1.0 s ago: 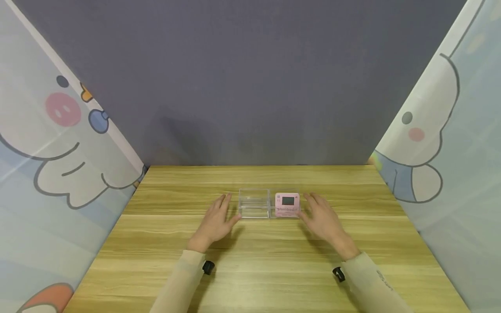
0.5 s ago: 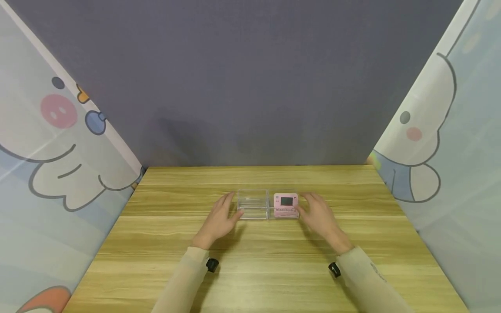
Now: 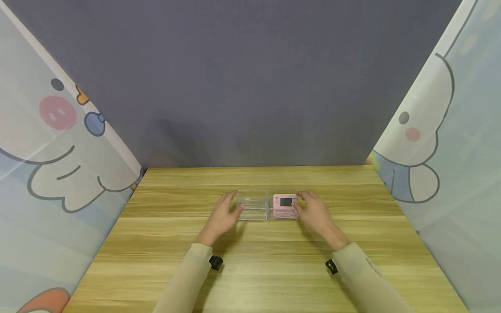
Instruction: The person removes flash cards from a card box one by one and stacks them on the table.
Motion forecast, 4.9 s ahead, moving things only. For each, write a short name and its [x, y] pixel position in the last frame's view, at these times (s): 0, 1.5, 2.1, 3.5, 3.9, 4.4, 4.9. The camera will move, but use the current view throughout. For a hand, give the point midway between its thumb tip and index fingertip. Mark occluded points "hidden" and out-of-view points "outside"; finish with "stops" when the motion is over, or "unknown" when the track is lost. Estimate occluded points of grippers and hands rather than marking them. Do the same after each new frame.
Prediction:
pink blackboard flash card: [286, 206] [285, 206] [285, 206] [285, 200] [286, 197] stops
right hand: [296, 202] [294, 202] [294, 201] [294, 195] [294, 194] [294, 191] [297, 190]

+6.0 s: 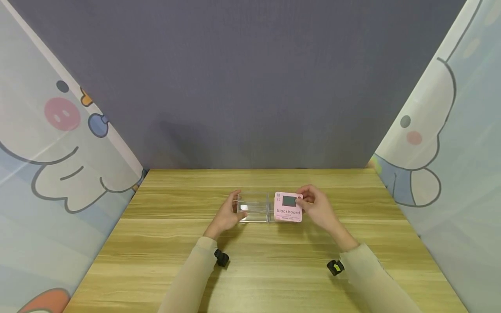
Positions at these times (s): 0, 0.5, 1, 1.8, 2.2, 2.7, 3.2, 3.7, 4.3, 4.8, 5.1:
pink blackboard flash card: [289, 206] [287, 211] [289, 215] [289, 226] [287, 230] [288, 235] [288, 239] [288, 244] stops
right hand: [298, 200] [297, 206] [298, 209] [297, 220] [295, 225] [295, 230] [295, 235] [293, 241] [293, 243] [294, 235] [298, 226]

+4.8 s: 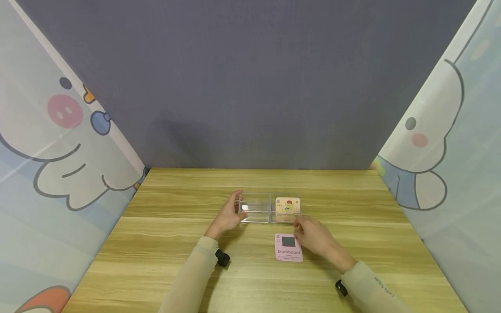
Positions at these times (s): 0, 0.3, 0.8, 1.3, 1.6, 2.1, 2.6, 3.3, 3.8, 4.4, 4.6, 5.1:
right hand: [296, 237] [300, 227] [303, 219] [302, 211] [302, 207] [300, 204] [297, 203] stops

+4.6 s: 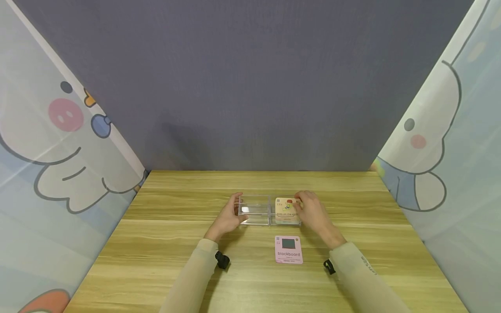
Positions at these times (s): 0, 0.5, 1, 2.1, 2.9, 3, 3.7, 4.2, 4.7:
pale orange slide flash card: [287, 209] [288, 207] [288, 205] [289, 203] [288, 205] [288, 205] [289, 213] [289, 219] [288, 223]
right hand: [295, 204] [296, 203] [296, 202] [298, 198] [296, 198] [296, 198] [296, 206] [296, 212] [296, 217]

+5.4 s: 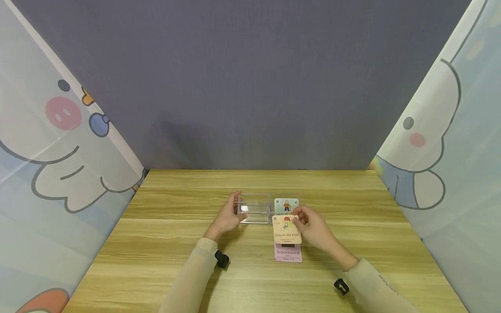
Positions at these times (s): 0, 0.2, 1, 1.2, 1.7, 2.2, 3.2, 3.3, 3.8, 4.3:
pale orange slide flash card: [287, 230] [287, 232] [288, 240] [288, 242] [287, 246] stops
right hand: [293, 223] [294, 226] [294, 234] [293, 236] [294, 240] [294, 241] [294, 242] [294, 242] [295, 243] [297, 236]

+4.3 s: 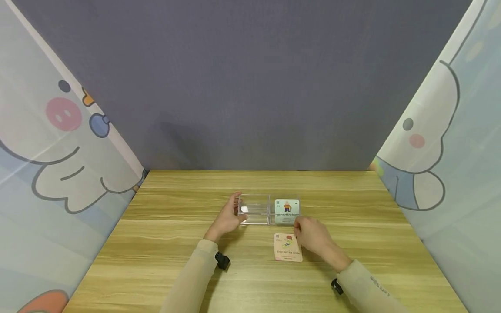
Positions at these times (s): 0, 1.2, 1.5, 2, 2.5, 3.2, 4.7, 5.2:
right hand: [297, 237] [296, 216] [295, 212] [294, 208] [294, 206] [293, 207] [293, 206] [295, 203]

